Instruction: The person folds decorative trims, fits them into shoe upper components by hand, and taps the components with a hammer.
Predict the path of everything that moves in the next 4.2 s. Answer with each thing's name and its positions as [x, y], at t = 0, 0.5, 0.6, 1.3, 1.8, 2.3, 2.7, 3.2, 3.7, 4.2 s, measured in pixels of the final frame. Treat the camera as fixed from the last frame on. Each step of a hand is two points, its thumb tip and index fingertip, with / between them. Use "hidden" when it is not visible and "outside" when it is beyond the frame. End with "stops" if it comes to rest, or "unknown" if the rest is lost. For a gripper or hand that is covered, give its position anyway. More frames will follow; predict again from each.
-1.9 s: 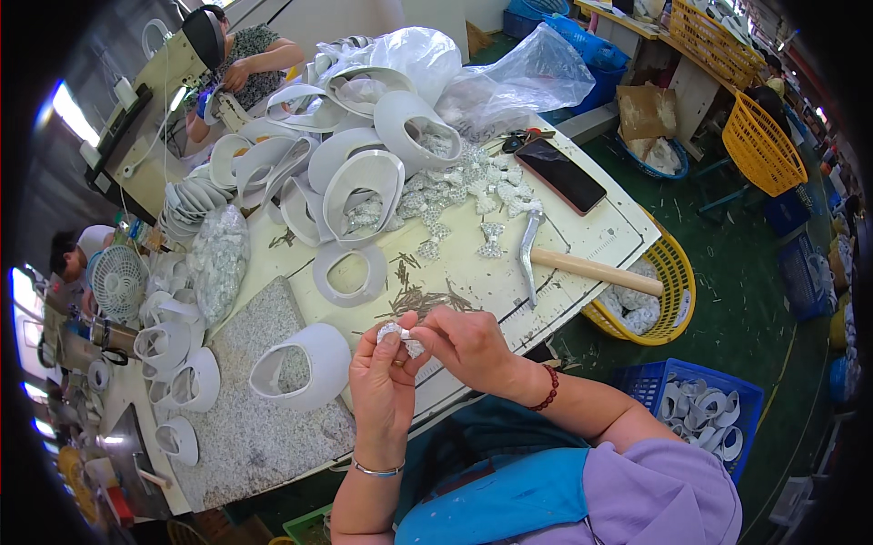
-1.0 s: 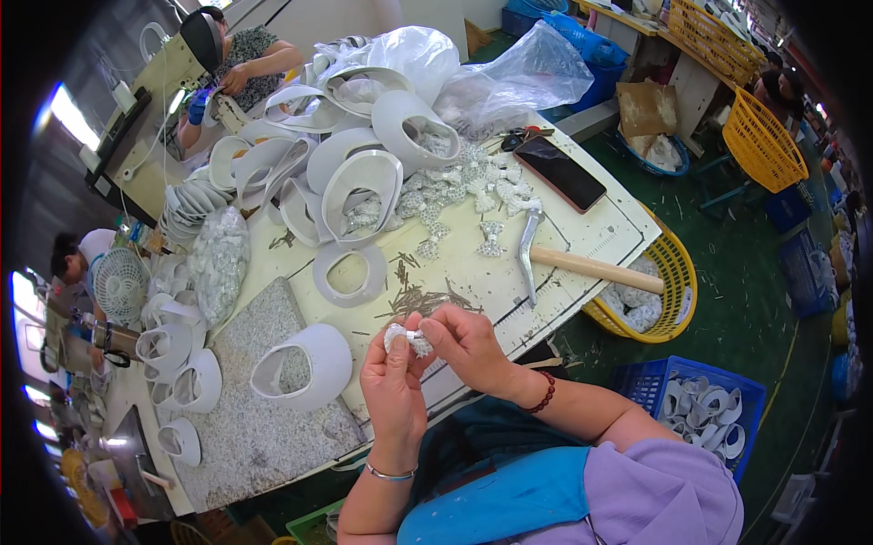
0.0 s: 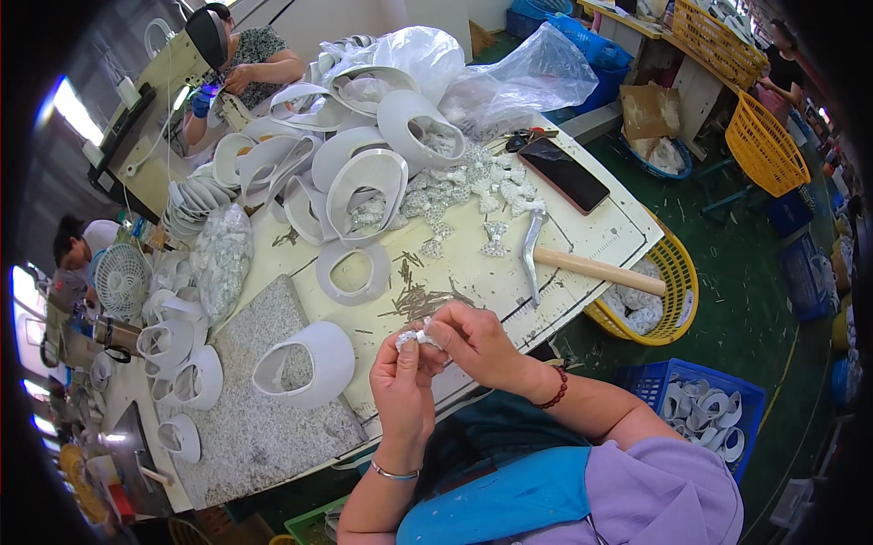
silver rhinestone bow trim: [419, 337] [426, 332] [417, 342] [424, 349] [424, 349] [442, 336] [421, 347] [406, 368] [378, 385] [392, 373]
white shoe upper: [308, 365] [308, 365] [308, 365] [308, 365] [308, 365] [308, 365] [308, 365] [305, 366] [352, 367] [364, 366]
left hand: [404, 338]/[418, 328] [416, 338]/[423, 323] [410, 347]/[412, 331] [422, 351]/[418, 338] [419, 349]/[419, 335] [427, 346]/[427, 328] [423, 371]/[415, 348] [346, 391]/[317, 357] [323, 372]/[330, 355] [347, 377]/[347, 362]
right hand: [429, 327]/[437, 332] [439, 331]/[450, 332] [431, 337]/[442, 338] [427, 355]/[445, 349] [429, 353]/[447, 349] [442, 348]/[448, 328] [430, 355]/[429, 340] [421, 367]/[423, 360] [393, 390]/[395, 378] [398, 386]/[405, 380]

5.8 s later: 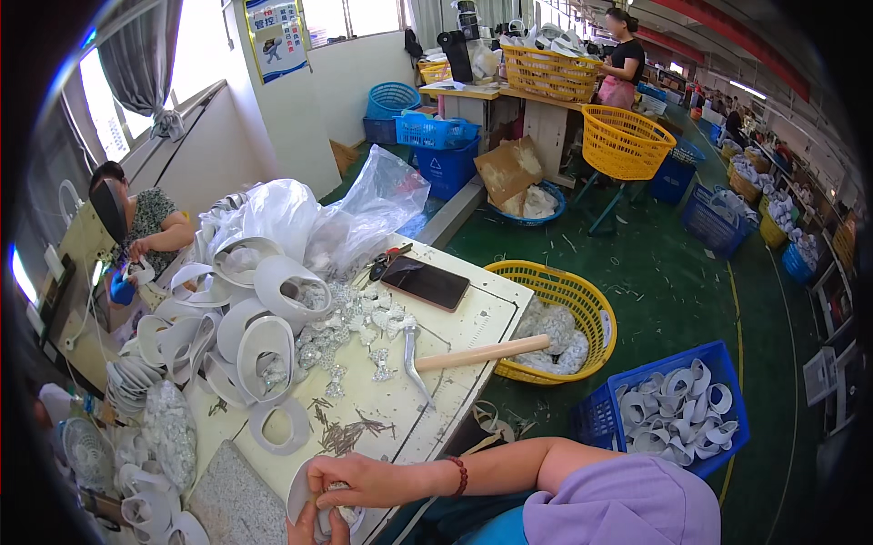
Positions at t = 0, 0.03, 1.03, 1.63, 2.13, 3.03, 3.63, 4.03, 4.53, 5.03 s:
silver rhinestone bow trim: [337, 505] [337, 505] [337, 499] [346, 505] [342, 502] [346, 504] [353, 482] [342, 492] [344, 488] [339, 484]
left hand: [329, 510]/[317, 497] [328, 509]/[317, 497] [333, 507]/[325, 502] [329, 506]/[328, 498] [330, 509]/[323, 499] [334, 509]/[327, 502] [316, 509]/[298, 497] [334, 512]/[329, 501] [344, 516]/[326, 497] [351, 510]/[323, 486]
right hand: [322, 503]/[320, 486] [321, 501]/[318, 485] [341, 507]/[338, 493] [339, 500]/[345, 495] [350, 511]/[332, 490] [348, 510]/[335, 493] [346, 493]/[340, 482] [340, 498]/[334, 489] [340, 494]/[335, 486] [340, 495]/[337, 480]

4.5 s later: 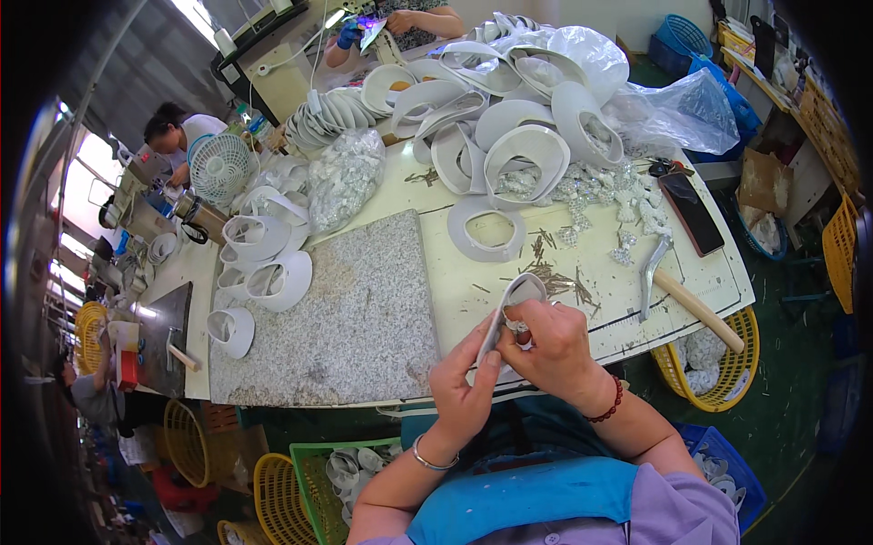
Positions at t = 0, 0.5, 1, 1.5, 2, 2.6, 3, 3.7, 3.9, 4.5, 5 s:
left hand: [492, 353]/[490, 324] [511, 352]/[507, 312] [488, 332]/[495, 311] [504, 328]/[498, 305] [508, 326]/[506, 305] [502, 327]/[498, 313] [502, 328]/[496, 314] [499, 326]/[500, 318] [497, 327]/[499, 319] [504, 329]/[502, 305] [508, 327]/[507, 301]
right hand: [505, 330]/[512, 320] [509, 332]/[524, 316] [523, 328]/[517, 306] [529, 334]/[528, 323] [527, 330]/[529, 319] [523, 336]/[521, 328] [521, 336]/[522, 329] [522, 339]/[521, 335] [522, 338]/[518, 332] [523, 331]/[526, 324] [526, 328]/[531, 322]

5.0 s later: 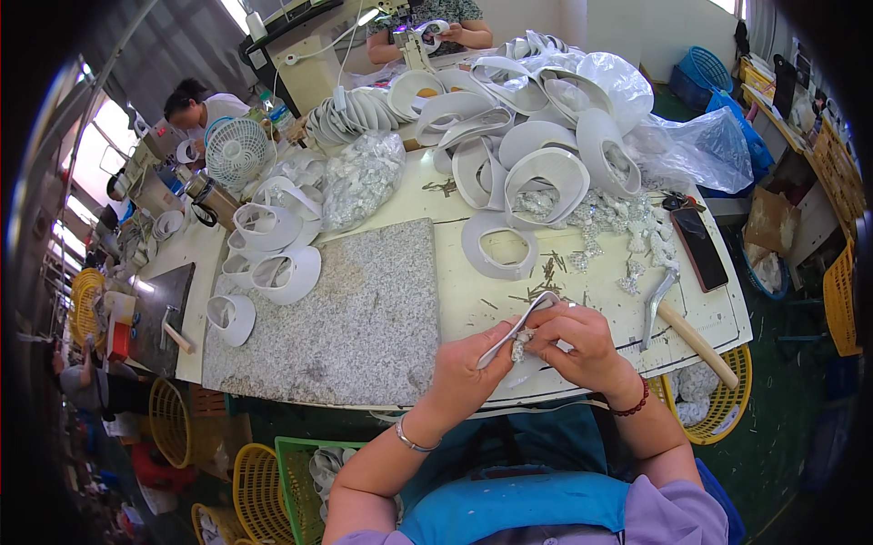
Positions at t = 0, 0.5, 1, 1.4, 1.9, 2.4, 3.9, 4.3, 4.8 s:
white shoe upper: [518, 338] [516, 338] [517, 341] [519, 347] [520, 351] [524, 348] [533, 362] [481, 352] [403, 346]
left hand: [513, 346]/[514, 320] [511, 350]/[518, 323] [513, 351]/[514, 329] [510, 353]/[511, 333] [516, 356]/[515, 328] [511, 361]/[518, 334] [521, 369]/[521, 333] [467, 363]/[473, 341] [421, 396]/[399, 353]
right hand: [531, 348]/[536, 343] [533, 347]/[541, 334] [529, 354]/[527, 341] [522, 358]/[523, 349] [525, 361]/[540, 360] [529, 358]/[542, 347] [539, 352]/[532, 341] [498, 354]/[492, 339] [458, 378]/[429, 363]

